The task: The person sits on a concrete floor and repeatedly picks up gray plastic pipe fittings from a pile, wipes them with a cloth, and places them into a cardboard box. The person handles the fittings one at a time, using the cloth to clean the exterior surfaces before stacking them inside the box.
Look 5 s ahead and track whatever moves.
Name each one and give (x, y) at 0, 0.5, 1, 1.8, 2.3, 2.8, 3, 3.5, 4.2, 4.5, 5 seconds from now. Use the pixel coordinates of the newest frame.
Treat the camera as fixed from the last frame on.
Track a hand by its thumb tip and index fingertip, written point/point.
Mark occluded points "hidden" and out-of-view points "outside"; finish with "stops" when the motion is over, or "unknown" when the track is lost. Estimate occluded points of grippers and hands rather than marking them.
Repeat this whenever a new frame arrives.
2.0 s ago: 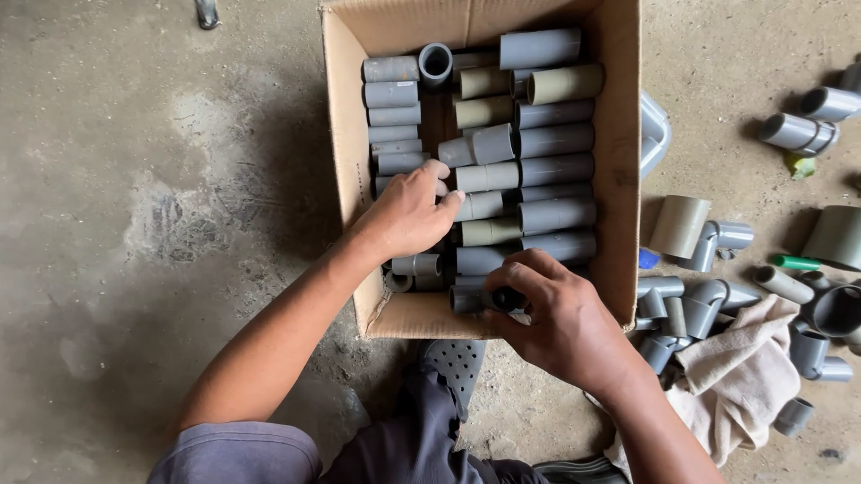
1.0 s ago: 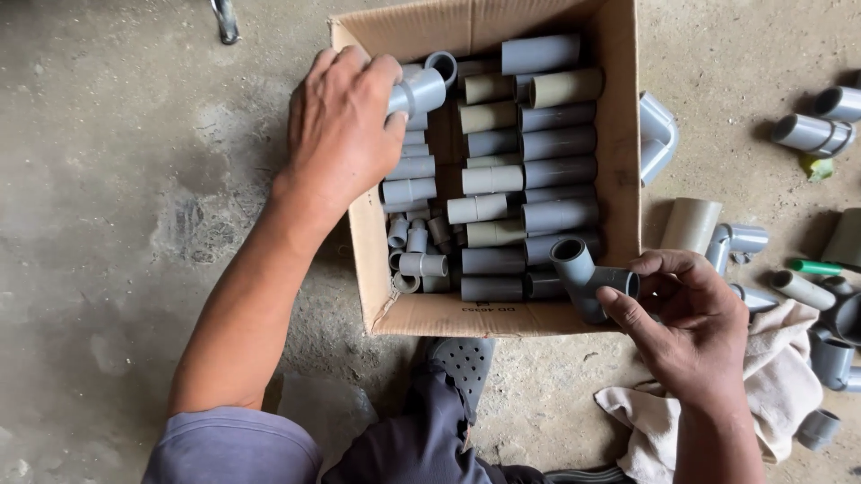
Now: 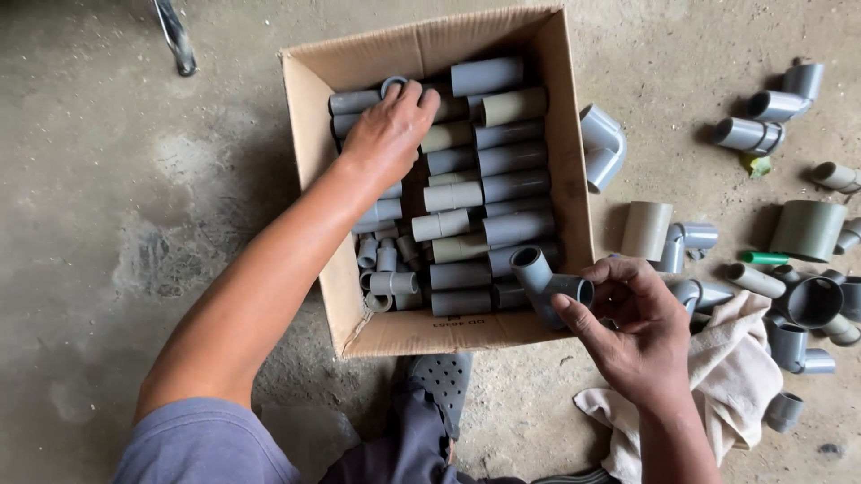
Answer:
gray tee fitting: (549, 285) (534, 207) (508, 200) (510, 186) (455, 259) (392, 308) (389, 305) (399, 316) stops
off-white cloth: (720, 376) (720, 376) (720, 376) (720, 376) (720, 376) (720, 376) (720, 376) (720, 376) (722, 437) outside outside
left hand: (385, 131)/(424, 108) (365, 123)/(363, 129) (443, 186)/(455, 153) (484, 209)/(493, 175) (441, 261)/(443, 241) (382, 219)/(379, 200) (387, 211)/(395, 203) (425, 232)/(429, 212) (705, 228)/(703, 212) (710, 259)/(717, 246) (638, 341)/(648, 320)
right hand: (561, 303)/(592, 285) (548, 224)/(558, 204) (527, 241)/(520, 240) (567, 266)/(588, 249) (473, 305)/(473, 268) (385, 334)/(381, 301) (397, 310)/(390, 299) (784, 348)/(822, 369) (733, 333)/(743, 316) outside outside/(817, 480)

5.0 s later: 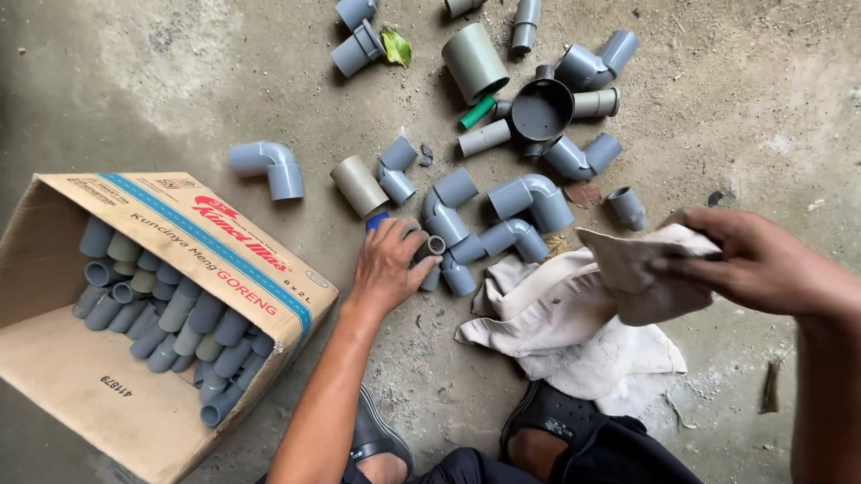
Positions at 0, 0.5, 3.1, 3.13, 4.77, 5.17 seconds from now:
greenish-gray straight coupling: (432, 249) (473, 220) (138, 317) (143, 317) (136, 323) (136, 323)
gray tee fitting: (426, 276) (426, 276) (426, 276) (426, 276) (426, 276) (411, 249)
off-white cloth: (592, 309) (558, 302) hidden hidden (591, 282) (567, 300)
left hand: (437, 260)/(425, 239) (448, 202)/(479, 203) (142, 330)/(140, 304) (147, 331)/(143, 303) (89, 309)/(83, 293) (409, 250)/(395, 220)
right hand: (661, 262)/(652, 259) (544, 237)/(529, 213) unknown

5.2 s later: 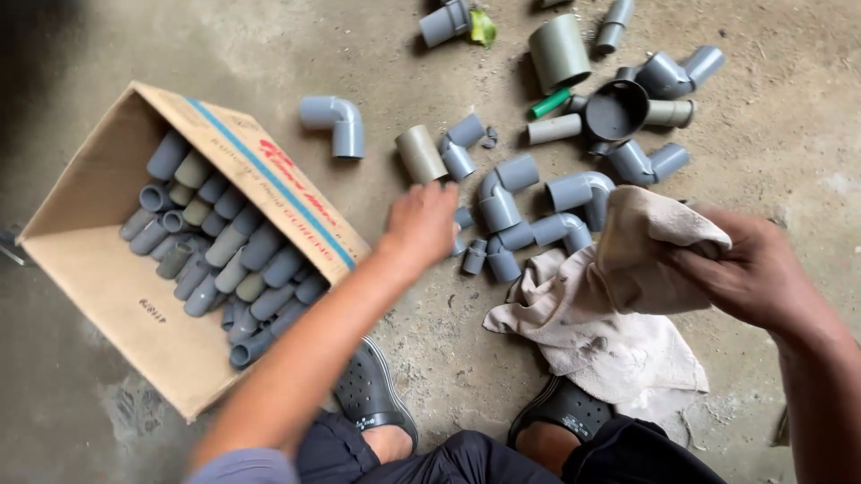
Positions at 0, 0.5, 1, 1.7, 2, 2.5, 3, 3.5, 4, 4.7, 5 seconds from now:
gray tee fitting: (459, 226) (471, 226) (583, 182) (588, 153) (575, 158) (571, 169) (208, 313) (229, 276) (191, 285) (247, 308) (234, 311)
off-white cloth: (612, 296) (612, 298) (636, 305) (622, 290) (619, 274) (605, 296) (482, 333) stops
left hand: (454, 228)/(446, 197) (476, 200)/(476, 199) (600, 164)/(582, 164) (611, 153)/(611, 134) (617, 153)/(587, 159) (578, 141)/(586, 147) (232, 286)/(86, 247) (31, 305)/(19, 288) (98, 287)/(101, 276) (172, 315)/(167, 315) (201, 356)/(228, 356)
right hand: (666, 251)/(668, 246) (641, 250)/(627, 233) (653, 213)/(633, 199) (613, 216)/(635, 229) (653, 205)/(645, 195) (623, 254)/(597, 225) (247, 312)/(227, 232) (238, 290)/(237, 261) (214, 294)/(190, 274) (262, 322)/(248, 291) (253, 317)/(230, 290)

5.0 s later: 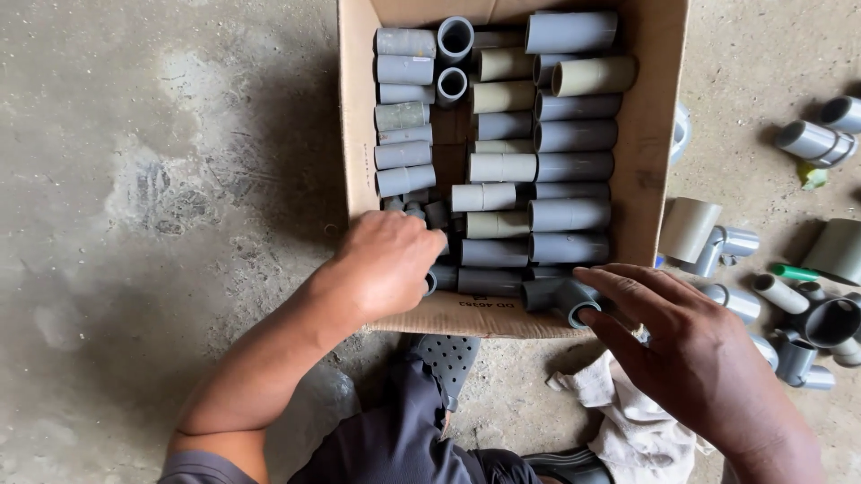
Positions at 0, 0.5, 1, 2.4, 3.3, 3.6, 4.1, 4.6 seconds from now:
gray tee fitting: (436, 280) (429, 271) (473, 294) (579, 276) stops
left hand: (385, 256)/(408, 275) (399, 253)/(388, 266) (481, 284)/(477, 282) (582, 280)/(590, 260) (394, 239)/(416, 250) (400, 237)/(409, 236) (386, 251)/(410, 237) (397, 234)/(398, 240)
right hand: (589, 323)/(576, 273) (605, 318)/(597, 278) (574, 330)/(576, 284) (667, 311)/(668, 290) (653, 329)/(668, 280) (734, 366)/(748, 308) (719, 383)/(736, 325) (706, 390)/(721, 338)

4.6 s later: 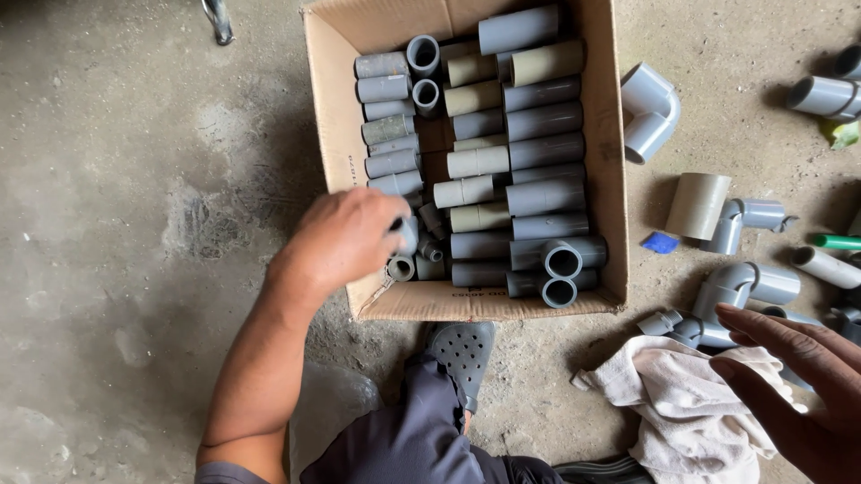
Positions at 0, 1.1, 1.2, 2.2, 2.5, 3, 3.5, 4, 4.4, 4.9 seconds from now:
off-white cloth: (683, 406) (683, 406) (683, 406) outside outside outside outside outside outside outside
small gray threaded adapter: (659, 323) (659, 323) (659, 323) (659, 323) (659, 323) (666, 323) (726, 376) (762, 385) (787, 396) (819, 403)
short gray reducer fitting: (855, 413) (855, 413) (855, 413) (855, 413) (855, 413) (855, 413) (855, 413) (856, 414) (802, 382) (840, 422)
small gray straight coupling: (404, 233) (387, 146) (387, 146) hidden hidden hidden hidden hidden hidden hidden
left hand: (391, 235)/(394, 240) (406, 250)/(442, 250) (408, 248)/(423, 265) (808, 301)/(807, 289) (726, 278)/(725, 272) (665, 339)/(665, 310) (734, 356)/(724, 379) (796, 396)/(785, 390) (821, 415)/(808, 385) outside/(839, 403)
right hand: (718, 366)/(726, 308) (703, 369)/(708, 307) (704, 371)/(709, 310) (741, 407)/(739, 407) outside outside (778, 447)/(805, 434) (860, 426)/outside (794, 408)/(822, 409) (825, 462)/(831, 461)

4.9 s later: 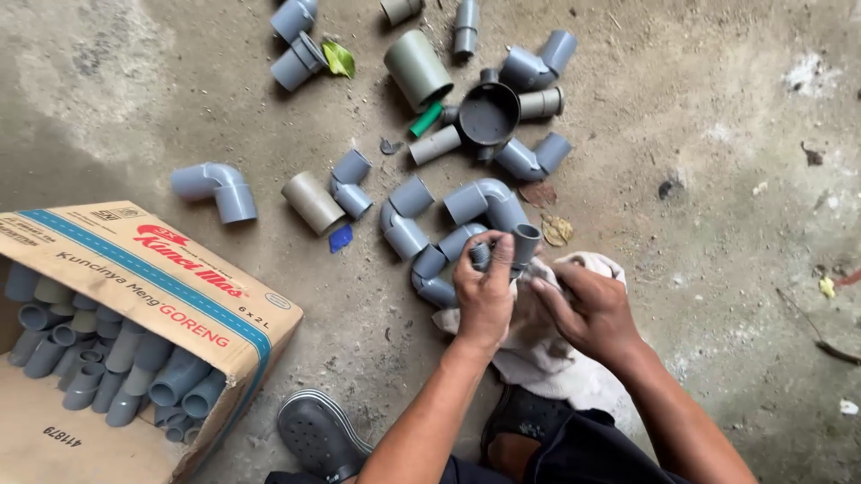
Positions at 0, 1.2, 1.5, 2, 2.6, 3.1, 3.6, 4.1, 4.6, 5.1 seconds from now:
off-white cloth: (552, 336) (541, 313) (552, 300) (537, 329) (544, 333) (540, 320) (525, 332) (519, 314) stops
small gray threaded adapter: (480, 255) outside (490, 186) (440, 251) (443, 286) (445, 243) (397, 205) (74, 321) outside outside
short gray reducer fitting: (525, 243) (469, 9) (508, 183) (462, 240) (470, 277) (461, 239) (418, 196) (161, 281) (34, 382) (43, 386)
gray ridged straight coupling: (465, 27) (496, 14) (527, 222) (498, 232) (500, 272) (480, 248) (360, 278) (127, 335) (70, 403) outside
left hand: (508, 236)/(506, 235) (489, 24)/(483, 1) (530, 187)/(511, 156) (495, 251)/(472, 220) (494, 292)/(479, 255) (466, 248)/(448, 229) (421, 231)/(429, 189) (128, 317)/(148, 299) (1, 427)/(20, 402) (22, 422)/(10, 402)
right hand: (541, 283)/(546, 277) (606, 227)/(586, 210) (581, 198)/(598, 164) (499, 261)/(520, 217) (492, 280)/(494, 258) (503, 264)/(500, 234) (442, 277)/(400, 213) (166, 352)/(114, 297) (118, 441)/(66, 372) (28, 445)/(5, 396)

